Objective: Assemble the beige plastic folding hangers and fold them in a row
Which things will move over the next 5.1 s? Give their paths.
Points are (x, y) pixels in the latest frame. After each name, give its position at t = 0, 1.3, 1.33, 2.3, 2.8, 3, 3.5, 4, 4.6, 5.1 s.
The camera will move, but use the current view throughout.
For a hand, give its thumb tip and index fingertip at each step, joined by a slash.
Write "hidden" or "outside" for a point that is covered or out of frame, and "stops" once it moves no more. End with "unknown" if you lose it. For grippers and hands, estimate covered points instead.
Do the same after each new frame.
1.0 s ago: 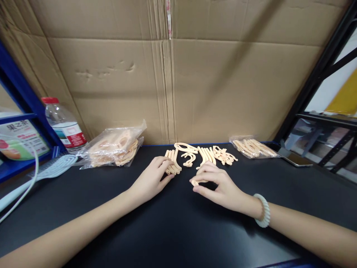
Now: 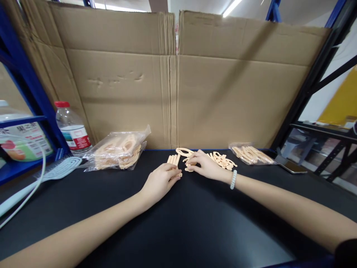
beige hanger hook: (189, 165) (193, 164) (193, 164) (193, 164) (193, 164) (193, 164) (193, 164) (193, 164) (193, 164) (192, 159)
beige folding hanger body: (186, 152) (186, 152) (186, 152) (186, 152) (186, 152) (186, 152) (186, 152) (186, 152) (185, 151) (186, 145)
pile of beige hanger end pieces: (224, 161) (224, 161) (224, 161) (224, 161) (224, 161) (224, 161) (222, 157) (222, 153) (224, 155) (224, 155)
left hand: (179, 176)/(182, 173) (178, 173)/(181, 169) (178, 174)/(181, 169) (180, 188)/(184, 167) (180, 183)/(180, 163) unknown
right hand: (187, 167)/(187, 170) (208, 164)/(204, 163) (210, 165)/(205, 164) (209, 169)/(201, 164) (208, 168)/(200, 162) (206, 166)/(199, 161) (220, 166)/(214, 156) (218, 158)/(214, 150) (186, 151)/(186, 148) (184, 145)/(184, 141)

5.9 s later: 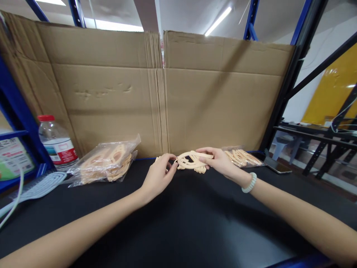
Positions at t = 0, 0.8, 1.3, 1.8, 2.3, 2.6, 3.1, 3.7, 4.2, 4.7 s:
beige folding hanger body: (192, 160) (170, 180) (170, 181) (184, 186) (174, 207) (175, 208) (175, 210) (175, 211) (175, 210) (164, 196)
beige hanger end piece: hidden hidden hidden (205, 171) (205, 185) (206, 187) (207, 207) (209, 214) (211, 211) (211, 148)
left hand: (177, 165)/(178, 160) (168, 179)/(169, 175) (169, 176)/(169, 180) (180, 185)/(182, 188) (185, 194)/(189, 201) (185, 194)/(181, 210) (186, 196)/(182, 211) (186, 196)/(182, 210) (186, 192)/(183, 207) (174, 180)/(179, 174)
right hand: (197, 159)/(194, 153) (191, 188)/(189, 190) (196, 172)/(199, 176) (193, 178)/(198, 178) (189, 191)/(186, 192) (192, 190)/(188, 196) (193, 198)/(188, 202) (192, 203)/(188, 206) (195, 197)/(189, 204) (211, 156)/(206, 153)

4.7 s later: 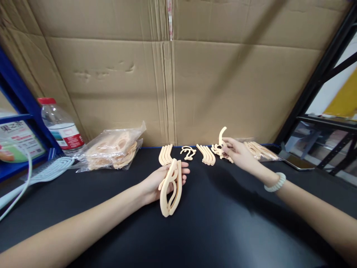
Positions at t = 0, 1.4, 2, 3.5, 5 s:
beige folding hanger body: (171, 188) (183, 184) (183, 181) (180, 179) (180, 178)
beige hanger end piece: (221, 138) (225, 153) (225, 153) hidden hidden
beige curved hanger arm: hidden (195, 171) (206, 181) (214, 156) (211, 155)
left hand: (181, 171)/(186, 165) (191, 175)/(193, 176) (190, 173)/(191, 180) (185, 169)/(187, 179) (185, 168)/(187, 178)
right hand: (222, 147)/(217, 143) (195, 199)/(195, 199) (197, 192)/(199, 196) (218, 156)/(214, 158) (215, 162)/(213, 165)

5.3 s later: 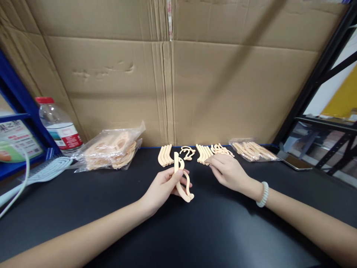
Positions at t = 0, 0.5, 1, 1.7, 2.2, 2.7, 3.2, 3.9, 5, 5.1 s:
beige folding hanger body: (181, 179) (183, 183) (180, 186) (174, 185) (176, 190) (176, 194) (171, 196) (172, 188) (176, 186) (176, 186)
beige hanger end piece: hidden hidden (189, 168) (207, 180) (211, 198) (211, 200) (212, 185) (227, 146) (224, 151) (224, 151)
beige hanger hook: hidden hidden (195, 196) (184, 207) (177, 205) (180, 212) (176, 205) (184, 184) (196, 181) (198, 180)
left hand: (185, 169)/(189, 176) (190, 177)/(190, 178) (188, 176)/(188, 175) (185, 174)/(186, 173) (185, 184)/(185, 185) (188, 187)/(183, 193) (186, 176)/(184, 189) (174, 168)/(173, 169) (180, 170)/(175, 169) (177, 169)/(171, 159)
right hand: (212, 166)/(205, 166) (198, 197)/(192, 199) (198, 190)/(189, 177) (199, 171)/(197, 168) (195, 180)/(193, 190) (195, 186)/(198, 196) (201, 173)/(201, 182) (230, 145)/(222, 146) (194, 205)/(193, 199) (194, 203)/(195, 198)

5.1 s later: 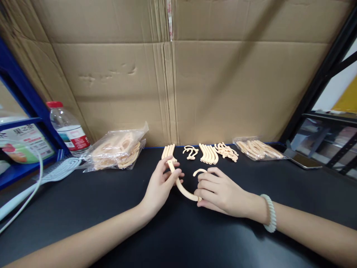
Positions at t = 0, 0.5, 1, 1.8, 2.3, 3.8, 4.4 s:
beige folding hanger body: (180, 185) (182, 184) (180, 188) (165, 163) (159, 159) (161, 155) (161, 152)
beige hanger hook: (201, 179) (207, 179) (205, 182) (203, 181) (200, 176) (182, 151) (180, 153)
left hand: (180, 169)/(174, 158) (194, 193)/(196, 196) (191, 194)/(191, 203) (171, 171)/(177, 176) (159, 164)/(164, 159) (163, 168)/(169, 167) (163, 168)/(169, 167)
right hand: (198, 202)/(198, 197) (199, 198)/(203, 198) (198, 205)/(202, 202) (198, 199)/(196, 194) (199, 191)/(194, 188) (194, 150)/(191, 151) (194, 146)/(192, 147)

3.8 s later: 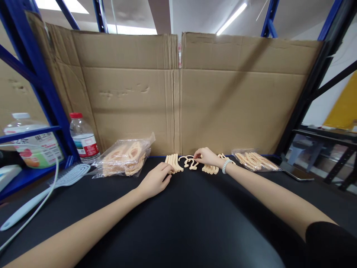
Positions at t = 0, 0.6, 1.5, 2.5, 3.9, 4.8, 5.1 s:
left hand: (170, 175)/(175, 175) (170, 176)/(175, 175) (170, 175)/(176, 174) (185, 181)/(188, 168) (187, 182)/(184, 168) (175, 178)/(179, 167) (171, 177)/(175, 173)
right hand: (197, 159)/(194, 160) (197, 156)/(195, 157) (189, 166)/(187, 164) (205, 179)/(199, 168) (206, 178)/(201, 168) (206, 172)/(202, 174) (208, 182)/(204, 186)

